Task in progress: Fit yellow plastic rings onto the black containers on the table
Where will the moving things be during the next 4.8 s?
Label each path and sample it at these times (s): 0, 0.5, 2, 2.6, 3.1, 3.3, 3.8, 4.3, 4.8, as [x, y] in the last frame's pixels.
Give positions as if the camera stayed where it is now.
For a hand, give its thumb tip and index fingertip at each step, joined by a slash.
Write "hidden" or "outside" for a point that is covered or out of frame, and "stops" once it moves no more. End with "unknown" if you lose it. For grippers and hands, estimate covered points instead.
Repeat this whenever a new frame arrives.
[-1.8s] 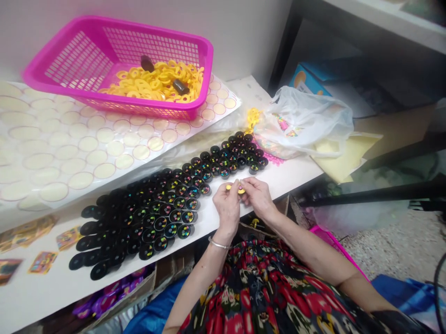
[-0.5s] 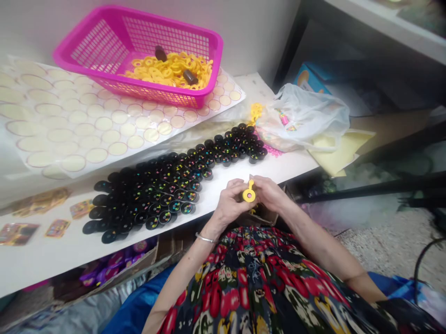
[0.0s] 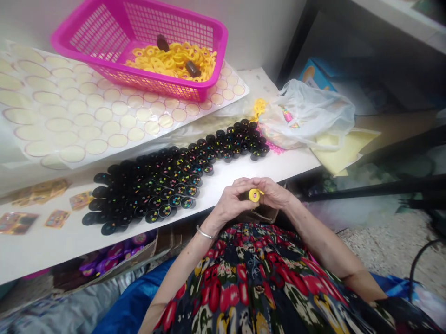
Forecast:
black container: [246, 196] [250, 197] [255, 201] [251, 196] [253, 193] [251, 193] [252, 191] [256, 189] [250, 189]
yellow plastic ring: [254, 195] [258, 198] [261, 201] [261, 195] [263, 192] [263, 192] [265, 191] [266, 191] [261, 189]
left hand: [259, 206]/[261, 189] [262, 212]/[266, 190] [266, 209]/[266, 185] [259, 205]/[260, 192] [260, 199]/[260, 188] [256, 198]/[258, 183] [255, 197]/[263, 184] [260, 199]/[256, 185] [256, 194]/[255, 185]
right hand: [260, 186]/[245, 190] [263, 205]/[250, 192] [263, 198]/[250, 194] [259, 204]/[259, 190] [270, 186]/[259, 188] [261, 188]/[253, 185] [258, 185]/[252, 185] [274, 187]/[261, 174] [263, 198]/[255, 182]

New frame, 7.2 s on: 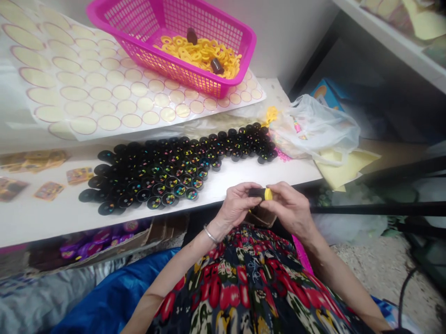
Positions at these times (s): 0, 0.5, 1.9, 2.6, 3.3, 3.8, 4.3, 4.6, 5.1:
black container: [256, 193] [253, 191] [263, 198] [262, 197] [261, 204] [258, 206] [257, 203] [249, 199] [248, 192]
yellow plastic ring: [268, 194] [264, 190] [266, 207] [266, 205] [266, 206] [264, 205] [263, 202] [253, 197] [252, 190]
left hand: [262, 202]/[260, 187] [259, 199]/[256, 186] [270, 220]/[264, 192] [270, 221]/[267, 196] [269, 215]/[270, 201] [267, 212]/[266, 202] [268, 211]/[264, 200] [262, 207]/[257, 196] [260, 201]/[255, 188]
right hand: [263, 201]/[265, 195] [264, 198]/[263, 198] [259, 220]/[262, 189] [264, 211]/[261, 192] [271, 204]/[256, 200] [268, 205]/[255, 199] [271, 192]/[257, 200] [276, 187]/[263, 197] [295, 165]/[294, 166]

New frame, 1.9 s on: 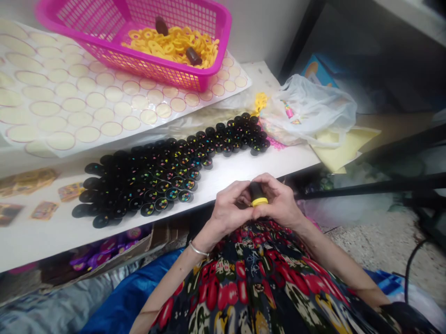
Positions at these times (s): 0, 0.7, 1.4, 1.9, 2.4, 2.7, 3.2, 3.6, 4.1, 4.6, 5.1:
black container: [256, 192] [255, 192] [255, 198] [253, 200] [251, 198] [243, 194] [241, 187] [238, 184] [247, 182] [251, 189] [257, 197]
yellow plastic ring: [259, 201] [260, 199] [261, 200] [259, 199] [257, 195] [247, 192] [246, 184] [243, 181] [250, 178] [253, 184] [260, 196]
left hand: [264, 214]/[257, 186] [265, 214]/[261, 190] [265, 208]/[265, 193] [263, 205]/[261, 195] [264, 204]/[258, 193] [257, 201]/[251, 190] [255, 195]/[249, 182] [254, 190]/[245, 178] [250, 182]/[247, 175] [251, 191]/[251, 179] [255, 201]/[259, 192]
right hand: [252, 216]/[254, 183] [257, 206]/[255, 186] [265, 197]/[251, 194] [262, 198]/[250, 194] [264, 185]/[251, 195] [270, 178]/[257, 190] [287, 153]/[287, 154] [296, 111]/[292, 105] [245, 188]/[243, 175] [249, 194]/[244, 177] [256, 204]/[251, 187]

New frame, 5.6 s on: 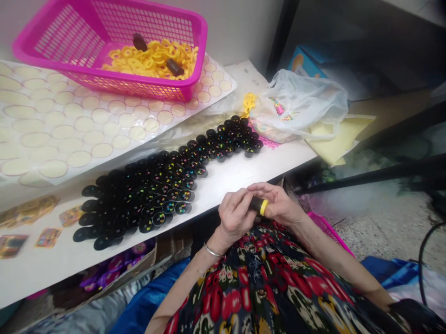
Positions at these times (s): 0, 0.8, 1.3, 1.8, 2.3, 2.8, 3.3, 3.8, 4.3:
black container: [249, 152] [249, 152] [249, 152] [249, 152] [247, 152] [247, 162] [248, 164] stops
left hand: [250, 205]/[255, 195] [255, 207]/[264, 193] [245, 204]/[242, 201] [242, 194]/[240, 193] [252, 158]/[246, 156] [250, 165]/[246, 170] [251, 167]/[249, 166] stops
right hand: [267, 216]/[252, 189] [262, 186]/[256, 194] unknown

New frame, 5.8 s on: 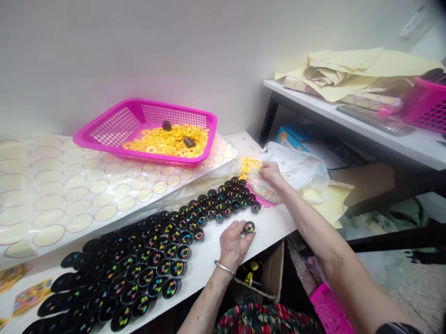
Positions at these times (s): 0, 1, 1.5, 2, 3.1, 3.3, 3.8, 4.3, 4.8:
black container: [249, 228] [251, 229] [249, 231] [253, 230] [252, 234] [251, 236] [262, 260] [261, 266] [272, 266]
yellow plastic ring: [257, 165] [261, 220] [252, 226] [255, 226] [254, 230] [252, 233] [265, 258] [267, 265] [281, 265]
left hand: [251, 233]/[249, 234] [256, 233]/[251, 236] [253, 234]/[251, 234] [249, 225]/[253, 223] [254, 225]/[255, 223] [261, 243]/[256, 230] [266, 264]/[270, 256] [269, 270]/[272, 261] [274, 278]/[277, 262]
right hand: [261, 171]/[259, 172] [259, 227]/[259, 220] [252, 232]/[252, 229] [252, 232]/[250, 226] [252, 221]/[254, 226] [257, 223]/[254, 231] [267, 263]/[256, 244] [267, 265]/[259, 248] [280, 281]/[267, 255]

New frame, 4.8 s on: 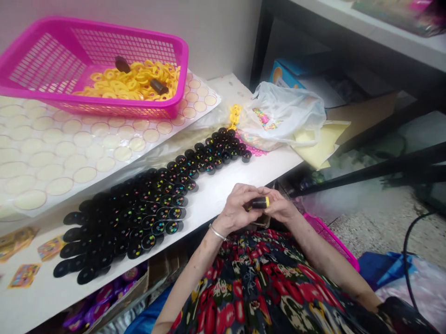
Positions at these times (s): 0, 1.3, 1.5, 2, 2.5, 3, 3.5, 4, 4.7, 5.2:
black container: [246, 156] [242, 171] [245, 175] [245, 175] [242, 176] [241, 176] [243, 173] [243, 174] stops
yellow plastic ring: hidden hidden hidden hidden hidden hidden hidden [238, 111] [245, 173] [245, 174]
left hand: [261, 211]/[264, 199] [245, 174]/[243, 176] [246, 179]/[245, 179] [248, 180]/[245, 176] [248, 180]/[244, 180] [246, 179]/[244, 179] [244, 178]/[244, 178] [244, 179]/[243, 179] [249, 181]/[245, 179] [242, 173]/[244, 170]
right hand: [266, 212]/[255, 196] [260, 157]/[258, 161] [259, 162]/[259, 165] [261, 163]/[259, 166] [248, 172]/[246, 177] [248, 171]/[247, 178] [237, 124]/[234, 125] [242, 114]/[239, 119] [254, 177]/[245, 173] [254, 184]/[247, 173]

